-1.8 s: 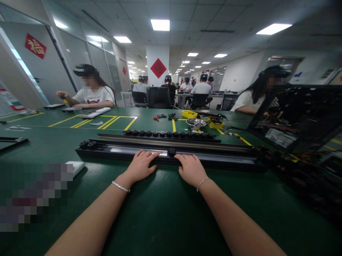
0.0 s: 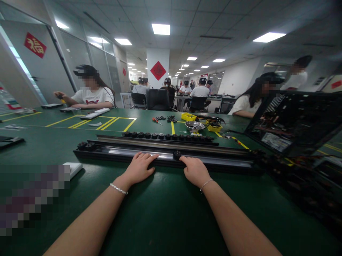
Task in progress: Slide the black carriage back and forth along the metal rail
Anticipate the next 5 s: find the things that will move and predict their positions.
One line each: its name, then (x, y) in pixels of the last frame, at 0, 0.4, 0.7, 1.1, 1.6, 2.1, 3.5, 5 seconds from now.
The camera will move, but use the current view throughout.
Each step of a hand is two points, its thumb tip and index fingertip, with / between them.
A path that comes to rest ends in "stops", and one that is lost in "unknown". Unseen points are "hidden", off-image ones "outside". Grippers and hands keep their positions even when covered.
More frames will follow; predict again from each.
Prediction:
black carriage: (177, 155) (178, 155) (179, 155) (179, 155) (182, 155) (183, 156) (184, 156) (189, 156)
right hand: (187, 167)/(180, 161) (188, 167)/(180, 161) (186, 167)/(180, 161) (182, 164)/(182, 162) (186, 162)/(185, 162) (188, 162)/(187, 163) (193, 168)/(187, 161) (196, 166)/(192, 162)

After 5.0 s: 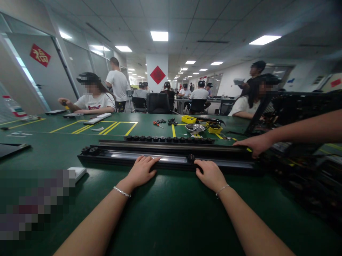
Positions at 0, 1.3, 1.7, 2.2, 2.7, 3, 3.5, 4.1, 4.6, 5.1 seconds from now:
black carriage: (191, 159) (205, 166) (204, 165) (205, 163) (210, 162) (211, 162) (213, 162) (217, 161) (217, 160) (220, 161)
left hand: (155, 171)/(160, 158) (159, 171)/(160, 168) (159, 170)/(161, 168) (157, 167)/(158, 165) stops
right hand: (198, 168)/(194, 164) (210, 174)/(210, 175) (209, 173)/(209, 173) (211, 170)/(209, 169) (214, 169)/(213, 169) (215, 169)/(214, 168) (216, 168)/(216, 168) (214, 162)/(218, 163) (212, 161)/(216, 155) (215, 161)/(219, 155)

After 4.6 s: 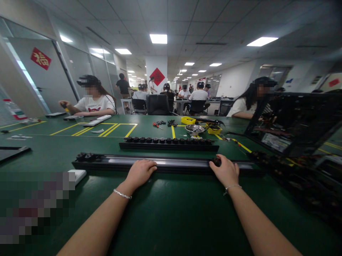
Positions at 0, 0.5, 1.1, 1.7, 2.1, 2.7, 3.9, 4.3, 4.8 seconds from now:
black carriage: (217, 161) (219, 162) (222, 162) (225, 162) (227, 162) (229, 161) (233, 162) stops
right hand: (212, 162)/(215, 156) (215, 162)/(218, 155) (218, 162)/(221, 155) (221, 162)/(223, 156) (223, 162)/(226, 156) (226, 162)/(228, 156) (230, 162)/(234, 154) (230, 162)/(237, 159) (231, 162)/(237, 160)

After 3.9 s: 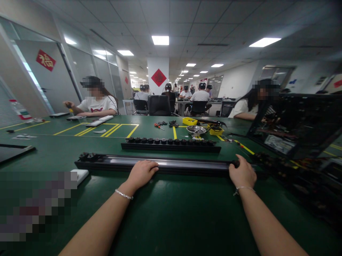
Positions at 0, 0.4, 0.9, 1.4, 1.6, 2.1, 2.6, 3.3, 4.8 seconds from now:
black carriage: (236, 164) (238, 164) (238, 164) (242, 164) (242, 164) hidden hidden hidden (243, 166)
right hand: (233, 163)/(236, 156) (233, 163)/(240, 161) (233, 164)/(239, 162) (236, 164)/(243, 163) (237, 163)/(244, 159) (231, 165)/(230, 164) (235, 165)/(233, 168) (236, 165)/(236, 168) (237, 164)/(241, 169)

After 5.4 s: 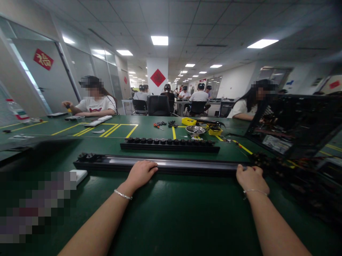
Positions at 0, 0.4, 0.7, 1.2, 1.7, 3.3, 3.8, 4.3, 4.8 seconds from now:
black carriage: (246, 168) (249, 168) (250, 168) (255, 168) (256, 167) hidden hidden hidden hidden
left hand: (157, 168)/(158, 166) (157, 168)/(157, 166) (157, 168)/(157, 166) (157, 168)/(158, 166) (157, 168)/(157, 166) (157, 168)/(157, 166) (157, 166)/(157, 166) (117, 157)/(104, 152) (107, 159)/(94, 153)
right hand: (240, 164)/(245, 169) (244, 164)/(248, 169) (247, 164)/(249, 169) (250, 165)/(254, 169) (248, 164)/(257, 169) unknown

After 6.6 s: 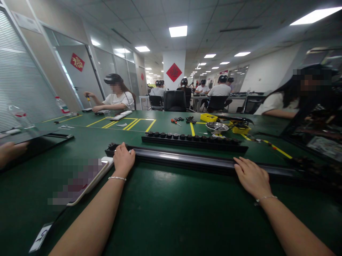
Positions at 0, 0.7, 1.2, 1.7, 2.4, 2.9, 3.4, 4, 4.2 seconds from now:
black carriage: (126, 149) (128, 148) (129, 148) (130, 148) (131, 149) (131, 148) stops
left hand: (132, 150)/(123, 143) (132, 150)/(125, 144) (132, 150)/(127, 144) (132, 149)/(128, 144) (134, 150)/(126, 144) (133, 150)/(129, 145) (134, 150)/(127, 144) (136, 150)/(131, 147) (136, 151)/(132, 147)

